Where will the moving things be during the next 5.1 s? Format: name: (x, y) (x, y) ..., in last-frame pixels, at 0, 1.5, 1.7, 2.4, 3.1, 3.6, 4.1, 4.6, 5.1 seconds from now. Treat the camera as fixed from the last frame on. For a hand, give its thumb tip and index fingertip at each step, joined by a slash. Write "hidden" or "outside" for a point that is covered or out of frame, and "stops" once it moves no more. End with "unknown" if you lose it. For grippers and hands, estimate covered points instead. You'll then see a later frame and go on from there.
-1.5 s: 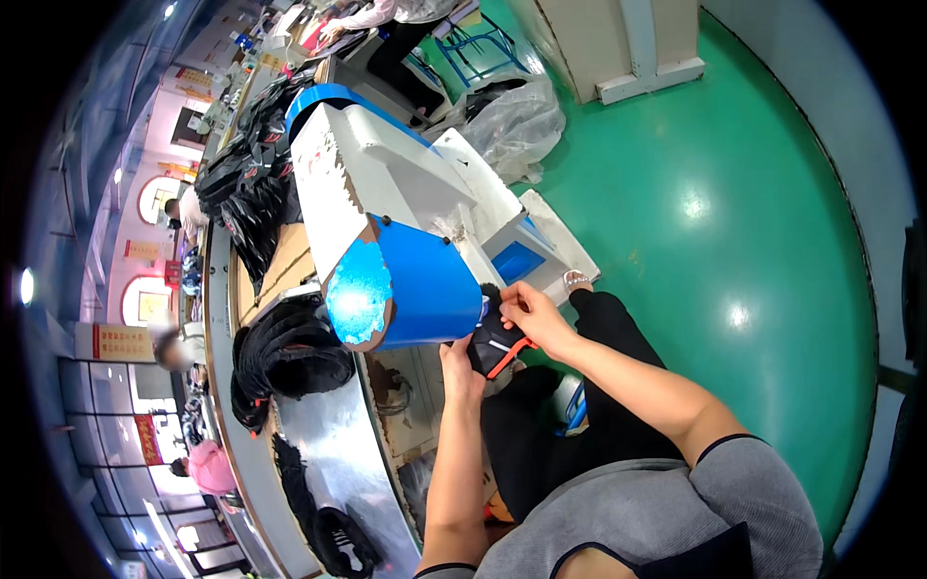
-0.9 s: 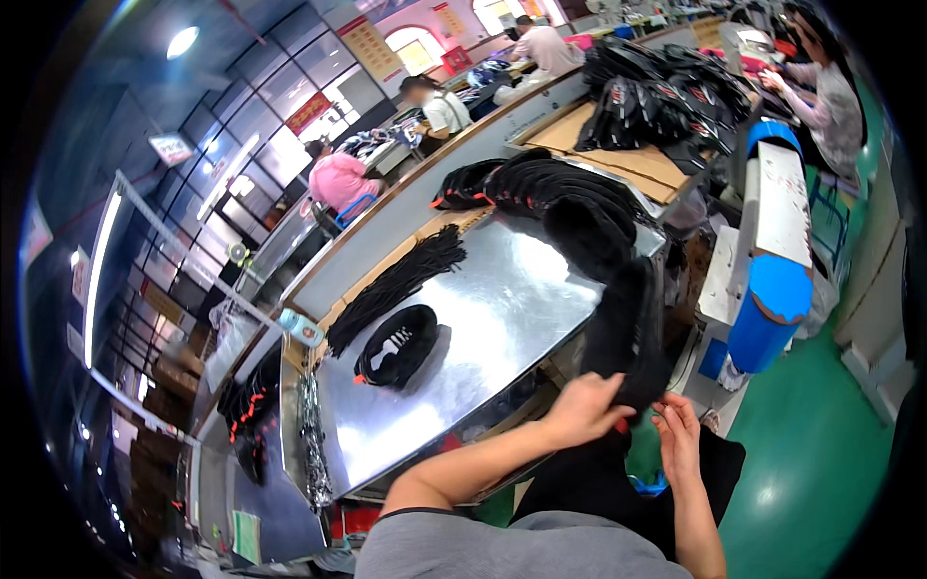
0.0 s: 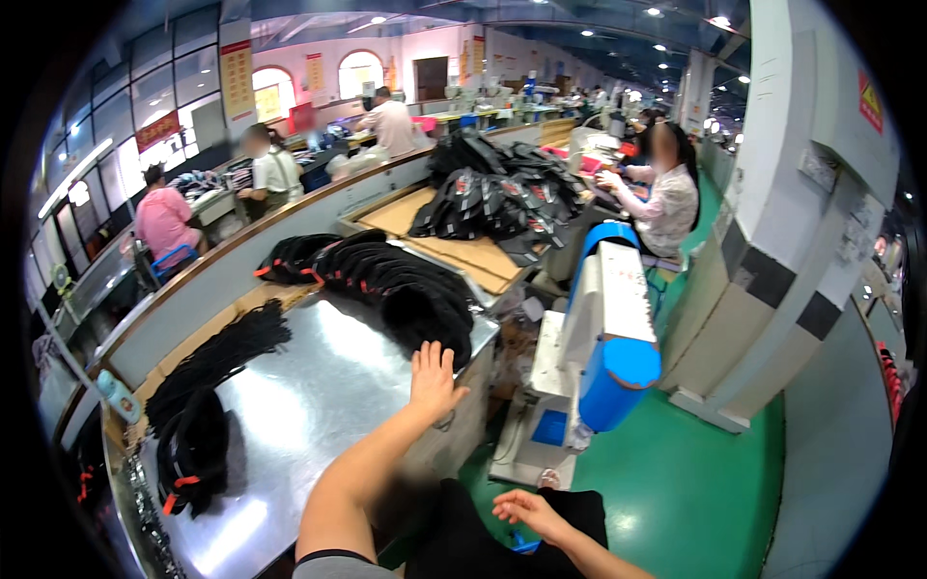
black shoe upper with orange tab: (427, 323) (565, 474) (566, 474) (581, 506) (554, 477) (561, 463) (568, 461) (530, 470) (556, 452)
left hand: (463, 387)/(446, 353) (551, 437)/(552, 423) (549, 437)/(551, 420) (552, 528)/(551, 494) (527, 453)/(526, 448) (560, 420)/(556, 419) (554, 420)/(553, 418) (495, 463)/(505, 461) (553, 444)/(550, 433)
right hand: (508, 505)/(499, 501) (586, 440)/(580, 446) (587, 439)/(580, 446) (611, 493)/(602, 490) (562, 470)/(561, 456) (577, 451)/(572, 450) (577, 444)/(573, 447) (551, 496)/(548, 486) (568, 449)/(570, 444)

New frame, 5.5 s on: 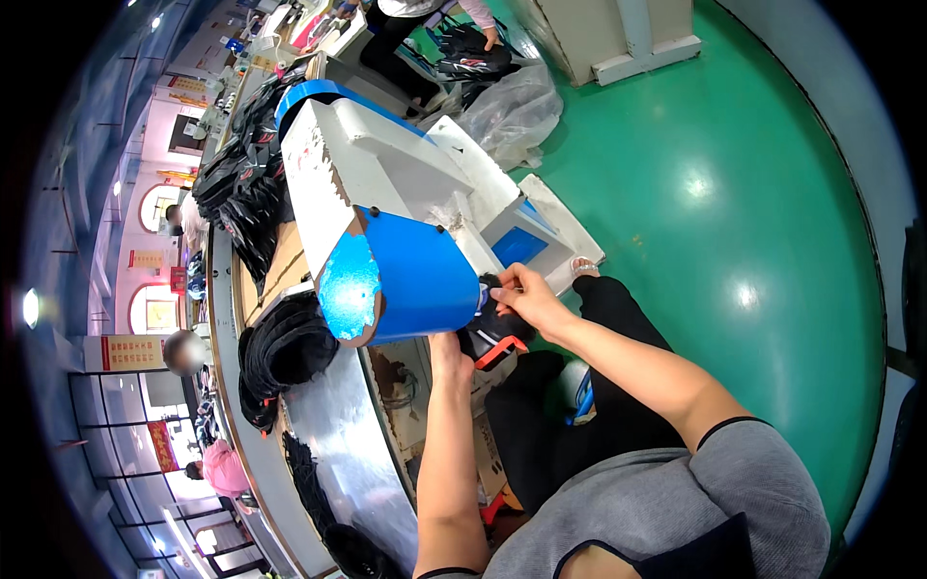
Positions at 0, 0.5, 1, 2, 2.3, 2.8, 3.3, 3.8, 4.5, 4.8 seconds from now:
black shoe upper with orange tab: (492, 327) (461, 362) (361, 559) stops
black shoe upper with orange tab: hidden hidden (301, 354) (301, 354) (307, 352) (347, 370) (372, 366) (352, 395) (459, 420) (512, 368)
nested stack of black shoe uppers: (275, 347) (275, 347) (275, 347) (275, 347) (284, 363) (301, 378) (303, 377) (292, 381) (293, 373) (293, 373)
left hand: (455, 304)/(457, 294) (503, 400)/(474, 379) (384, 555)/(376, 550) (267, 405)/(249, 427) (269, 409)/(253, 419) (291, 419)/(263, 412) (318, 432)/(286, 427) (404, 398)/(383, 382) (453, 452)/(445, 433) (483, 386)/(482, 359)
right hand: (492, 291)/(496, 285) (516, 364)/(499, 345) (495, 420)/(488, 418) (308, 333)/(265, 319) (305, 332)/(271, 321) (327, 339)/(306, 334) (362, 350)/(324, 330) (361, 382)/(340, 368) (380, 379)/(370, 372) (496, 335)/(489, 334)

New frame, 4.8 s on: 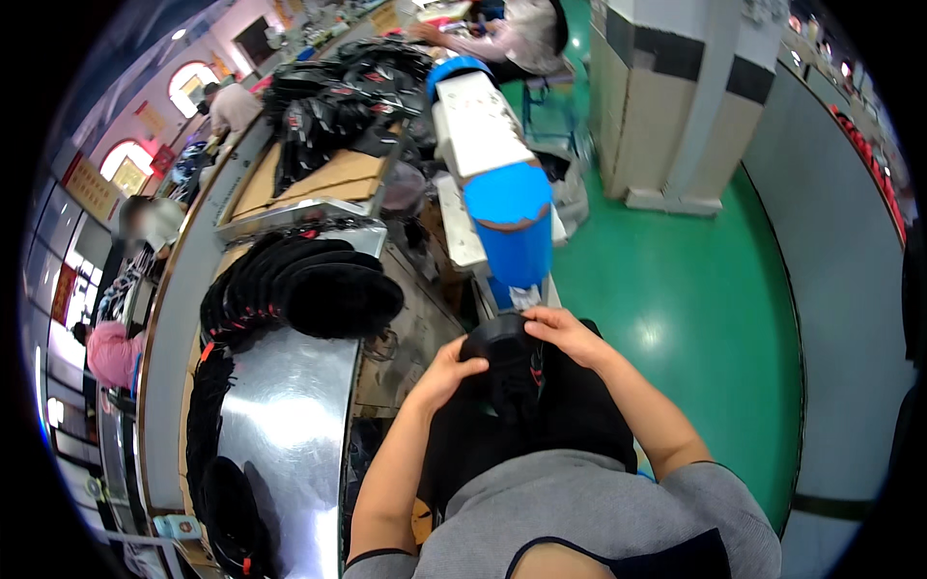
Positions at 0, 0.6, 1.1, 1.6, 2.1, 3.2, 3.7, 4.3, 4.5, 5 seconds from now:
black shoe upper with orange tab: (507, 365) (528, 344) (541, 338) (527, 343) (513, 379) (521, 329) (530, 324) (480, 360) (482, 327) (512, 327)
left hand: (489, 362)/(493, 341) (493, 311)/(500, 304) (503, 314)/(505, 304) (502, 308)/(503, 300) (476, 377)/(463, 359) (480, 300)/(481, 290) (501, 290)/(499, 284) (430, 350)/(456, 351) (474, 338)/(471, 319) (487, 303)/(486, 291)
right hand: (527, 319)/(514, 320) (529, 297)/(530, 302) (538, 282)/(539, 289) (539, 287)/(538, 293) (555, 325)/(547, 326) (521, 308)/(523, 306) (537, 302)/(534, 309) (518, 373)/(506, 364) (515, 324)/(511, 316) (524, 299)/(528, 298)

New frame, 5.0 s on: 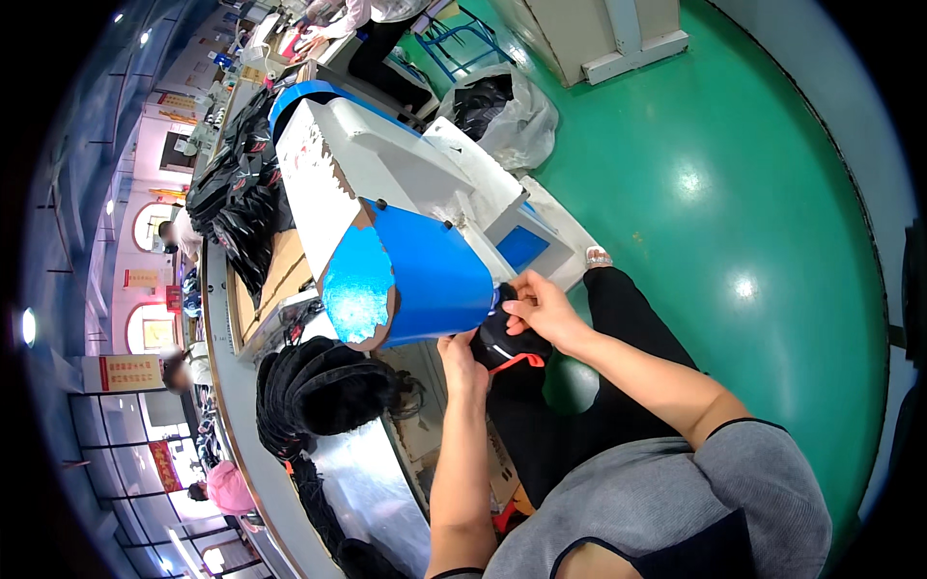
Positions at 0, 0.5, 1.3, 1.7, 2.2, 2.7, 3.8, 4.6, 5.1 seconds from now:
black shoe upper with orange tab: (507, 336) (501, 321) (333, 486) (374, 563) stops
black shoe upper with orange tab: (352, 395) (352, 395) (352, 395) (337, 402) (325, 466) (384, 519) (546, 326) (585, 347) (524, 349)
left hand: (473, 321)/(466, 306) (459, 295)/(466, 287) (406, 511)/(381, 496) (400, 572)/(392, 570) (425, 449)/(398, 435) (418, 526)/(403, 521) (493, 326)/(496, 303) (580, 404)/(552, 394) (471, 353)/(467, 343)
right hand: (504, 301)/(509, 295) (503, 283)/(503, 280) (457, 378)/(449, 373) (395, 355)/(386, 332) (406, 406)/(411, 391) (463, 434)/(432, 396) (517, 276)/(529, 283) (619, 276)/(605, 276) (514, 339)/(515, 324)

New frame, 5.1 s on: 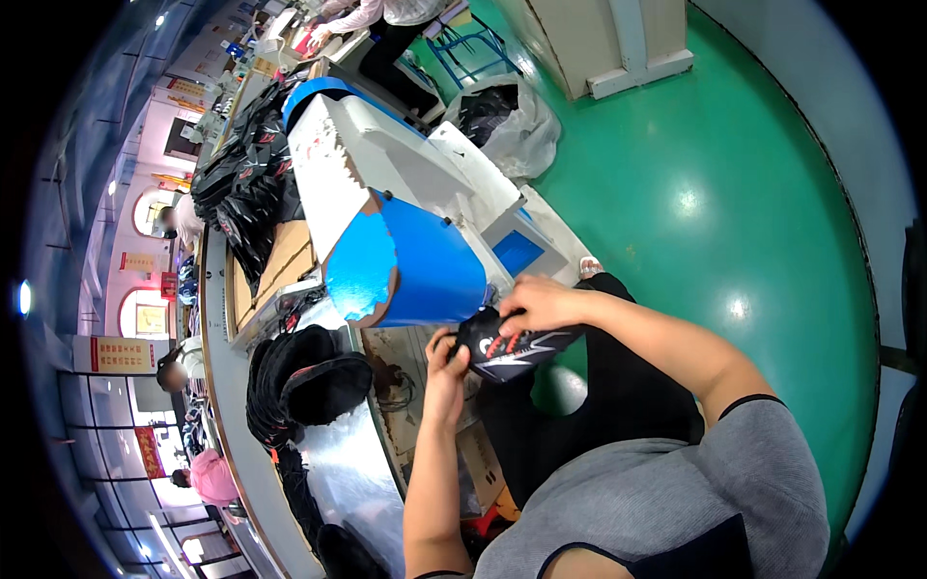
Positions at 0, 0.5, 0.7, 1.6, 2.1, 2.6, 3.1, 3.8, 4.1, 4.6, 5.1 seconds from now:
black shoe upper with orange tab: (514, 343) (519, 323) (516, 321) (487, 339) (494, 327) (430, 387) (352, 565) (348, 557) stops
black shoe upper with orange tab: (327, 389) (327, 389) (327, 389) (327, 389) (327, 389) (327, 389) (329, 390) (446, 401) (519, 364) (536, 329) (538, 337)
left hand: (463, 347)/(460, 338) (460, 300)/(462, 289) (456, 307)/(459, 295) (474, 337)/(465, 317) (458, 296)/(469, 291) (495, 425)/(464, 402) (375, 564)/(368, 561) (507, 419)/(494, 411) (495, 358)/(496, 341) (483, 322)/(490, 311) (491, 334)/(494, 318)
right hand: (505, 336)/(507, 322) (516, 296)/(520, 304) (503, 289)/(512, 293) (493, 322)/(494, 306) (496, 291)/(493, 281) (496, 380)/(491, 377) (374, 349)/(354, 328) (521, 342)/(518, 344) (534, 308)/(531, 312) (519, 283)/(524, 294) (515, 285)/(526, 292)

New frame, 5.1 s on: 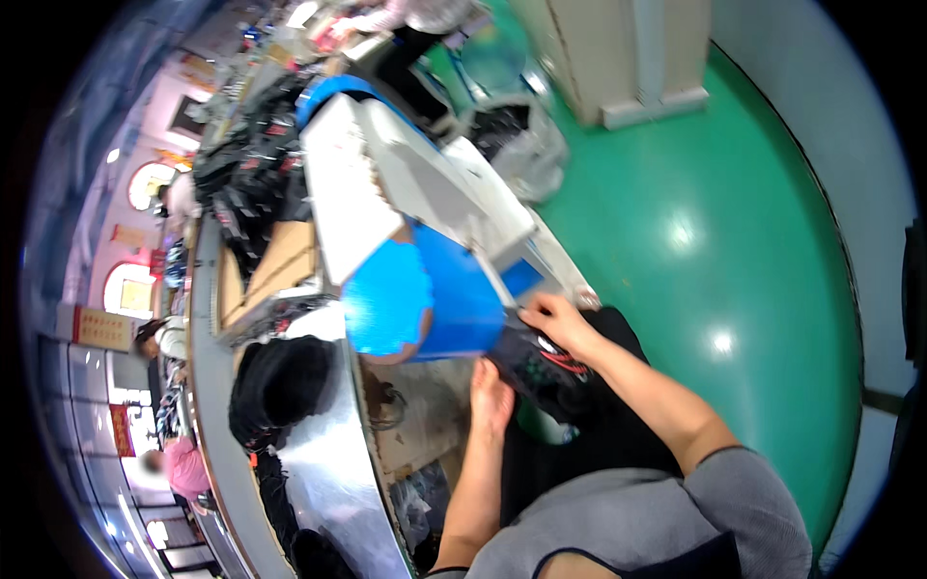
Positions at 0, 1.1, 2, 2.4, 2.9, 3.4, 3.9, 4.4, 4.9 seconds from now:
black shoe upper with orange tab: (539, 368) (547, 428) (517, 357) (526, 354) (481, 414) (497, 364) (505, 363) (337, 448) (317, 567)
left hand: (491, 360)/(495, 343) (526, 436)/(506, 419) (459, 321)/(460, 313) (468, 338)/(461, 322) (445, 410)/(463, 392) (479, 353)/(465, 333) (473, 347)/(466, 329) (380, 500)/(367, 478) (350, 543)/(337, 539)
right hand: (522, 313)/(531, 321) (575, 371)/(563, 344) (511, 330)/(513, 327) (521, 325)/(519, 333) (525, 406)/(508, 400) (503, 340)/(505, 332) (510, 335)/(511, 330) (456, 425)/(444, 418) (490, 430)/(486, 430)

